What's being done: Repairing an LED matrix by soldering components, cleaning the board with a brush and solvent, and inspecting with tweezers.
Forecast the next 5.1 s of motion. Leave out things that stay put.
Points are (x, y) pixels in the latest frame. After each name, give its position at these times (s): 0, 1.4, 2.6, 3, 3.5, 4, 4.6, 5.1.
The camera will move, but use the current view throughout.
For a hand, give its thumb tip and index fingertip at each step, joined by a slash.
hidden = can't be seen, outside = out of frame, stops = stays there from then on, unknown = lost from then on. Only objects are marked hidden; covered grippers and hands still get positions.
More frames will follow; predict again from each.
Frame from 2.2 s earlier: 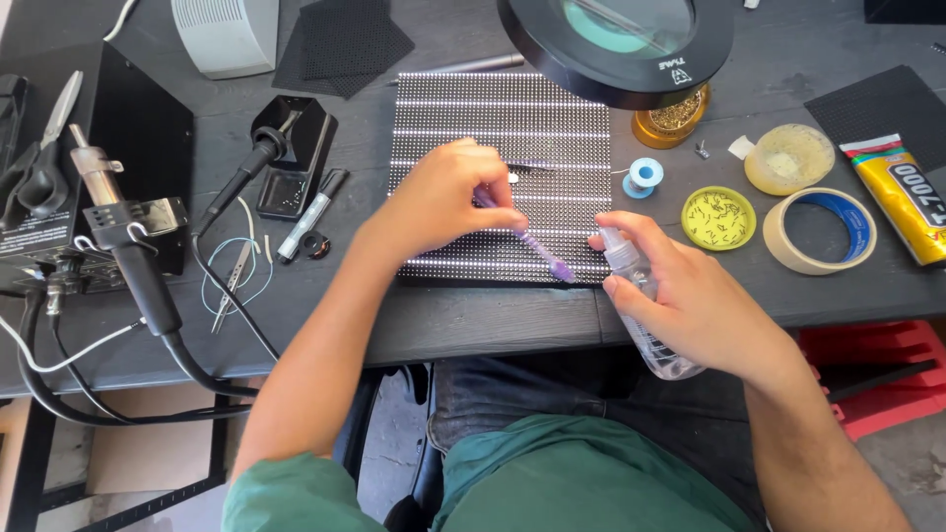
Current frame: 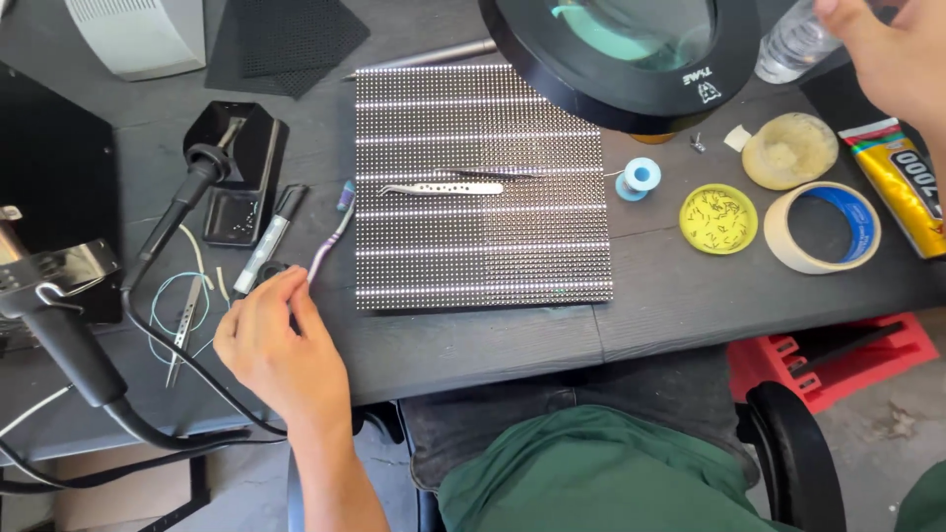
purple and white toothbrush: (328, 244) (306, 263) stops
black-handled soldering iron: (185, 195) (175, 326) (468, 358) (469, 355) (472, 356) (473, 354) (464, 354) (334, 391)
blue solder wire spool: (637, 179) (632, 288) (624, 311) (626, 315) (627, 317) (629, 318) (650, 273) (622, 240)
left hand: (292, 284)/(303, 277) (134, 408)/(127, 378) (422, 340)/(416, 330) (429, 337)/(425, 325) (433, 337)/(426, 328) (434, 335)/(428, 326) (425, 344)/(418, 334) (280, 436)/(253, 420)

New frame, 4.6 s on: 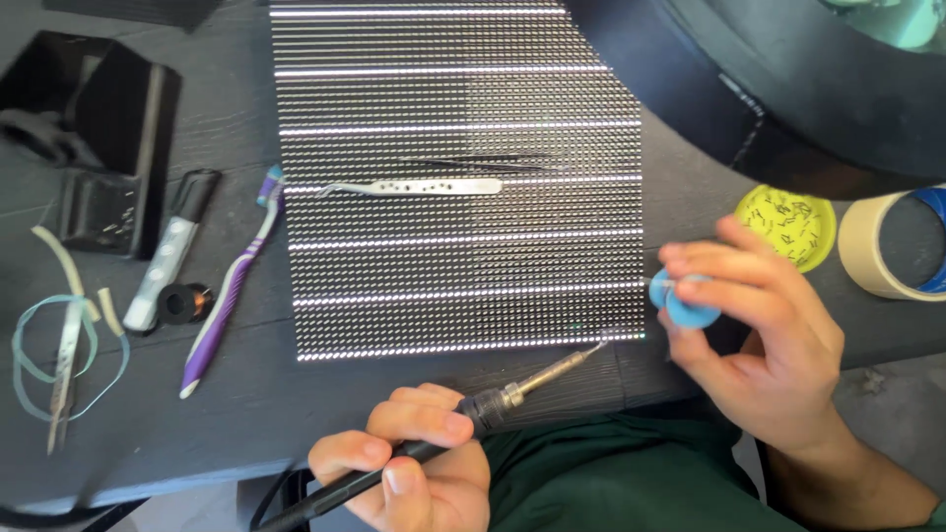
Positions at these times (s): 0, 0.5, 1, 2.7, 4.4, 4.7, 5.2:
black-handled soldering iron: (448, 429) outside outside (539, 447) (550, 431) stops
blue solder wire spool: (684, 299) (658, 261) stops
dark metal tweezers: (482, 163) (482, 163) (444, 167) (693, 331) (669, 350) stops
left hand: (392, 471)/(381, 455) outside outside (514, 450)/(554, 482) (506, 431)/(518, 475) unknown
right hand: (669, 306)/(685, 291) (629, 356)/(622, 325) (453, 196)/(459, 186) (625, 332)/(623, 306) (602, 343)/(596, 323) stops

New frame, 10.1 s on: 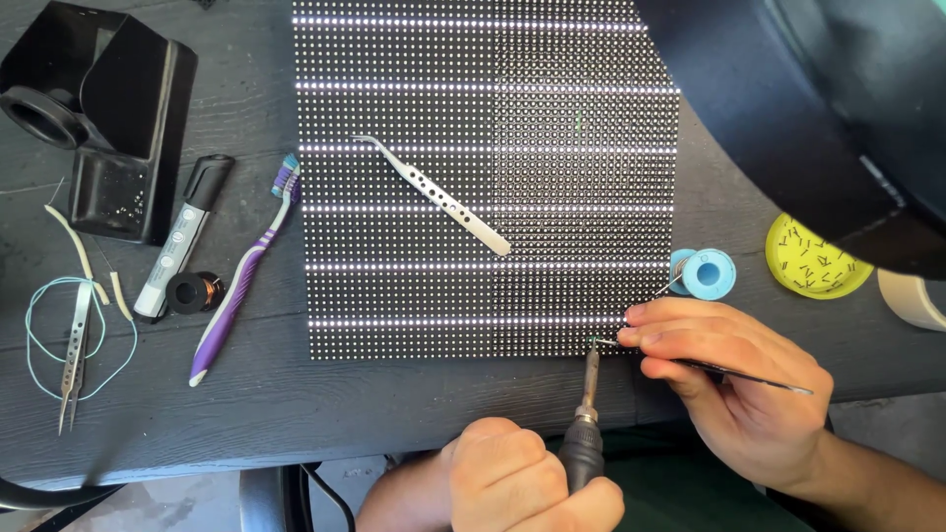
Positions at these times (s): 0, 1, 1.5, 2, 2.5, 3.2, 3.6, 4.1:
black-handled soldering iron: (581, 457) (563, 471) (550, 469) (433, 370) (420, 348) stops
dark metal tweezers: (709, 366) (711, 365) (717, 360) (828, 409) (665, 406) (667, 408) (690, 411) (648, 396)
left hand: (574, 475)/(570, 502) (526, 459)/outside (510, 459)/outside (516, 417)/(522, 393) (505, 399)/(490, 375) stops
right hand: (653, 366)/(650, 345) (657, 366)/(650, 342) (659, 361)/(656, 341) (786, 427)/(738, 400) (642, 408)/(600, 377) (634, 420)/(593, 376) (646, 403)/(609, 376) (628, 397)/(592, 364)

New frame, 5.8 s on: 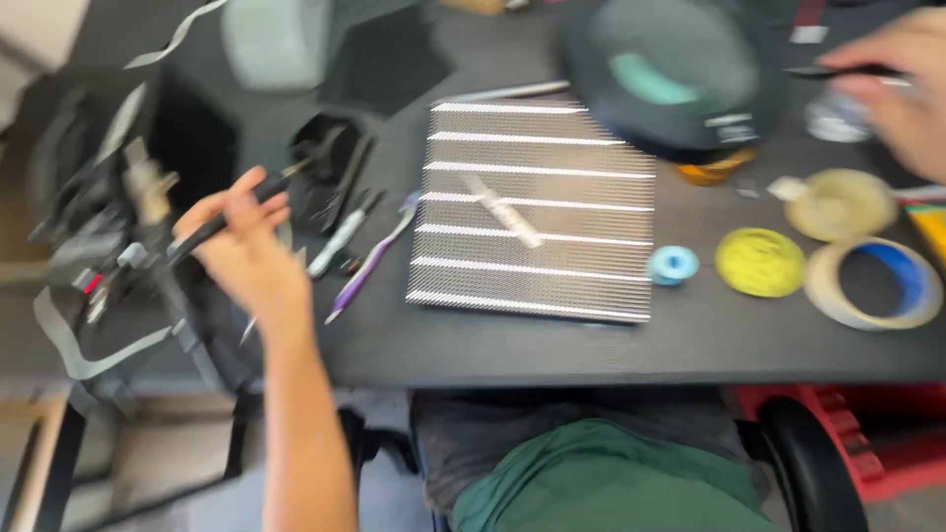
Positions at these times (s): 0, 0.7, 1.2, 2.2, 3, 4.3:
purple and white toothbrush: (374, 256) (386, 252) (378, 258) (569, 232) (573, 243) (575, 255)
clear spray bottle: (840, 112) (840, 112) (930, 88) (659, 372) (698, 368) (703, 358)
black-handled soldering iron: (236, 211) (277, 185) stops
dark metal tweezers: (850, 71) (806, 137) (781, 174) stops
left hand: (230, 194)/(228, 203) (389, 282)/(373, 263) (380, 288)/(373, 290) (568, 172)/(544, 181) (571, 179)/(554, 192) (583, 195)/(564, 202)
right hand: (838, 75)/(824, 63) (803, 150)/(803, 113) (890, 109)/outside (632, 353)/(612, 300) (661, 342)/(633, 287) (659, 327)/(636, 283)

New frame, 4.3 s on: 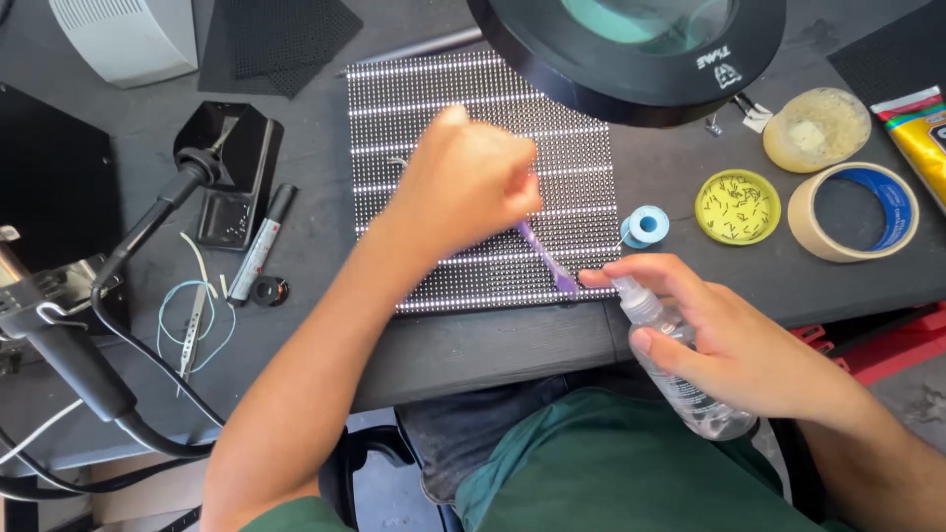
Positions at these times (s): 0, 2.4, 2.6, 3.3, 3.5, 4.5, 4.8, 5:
purple and white toothbrush: (529, 233) (506, 232) (511, 233) (511, 227) (511, 226) (306, 218) (327, 233) (285, 318)
clear spray bottle: (686, 362) hidden hidden hidden hidden hidden hidden (805, 15)
left hand: (526, 176)/(505, 188) (521, 249)/(484, 226) (522, 248)/(490, 224) (522, 249)/(490, 221) (519, 241)/(485, 214) (279, 273)/(289, 249) (306, 263)/(321, 240) (382, 228)/(419, 189)
right hand: (632, 332)/(600, 278) (788, 162)/(801, 79) (588, 334)/(592, 265) (581, 300)/(578, 268) (583, 298)/(578, 269) (577, 292)/(581, 262) (582, 300)/(586, 266) (589, 312)/(594, 268)

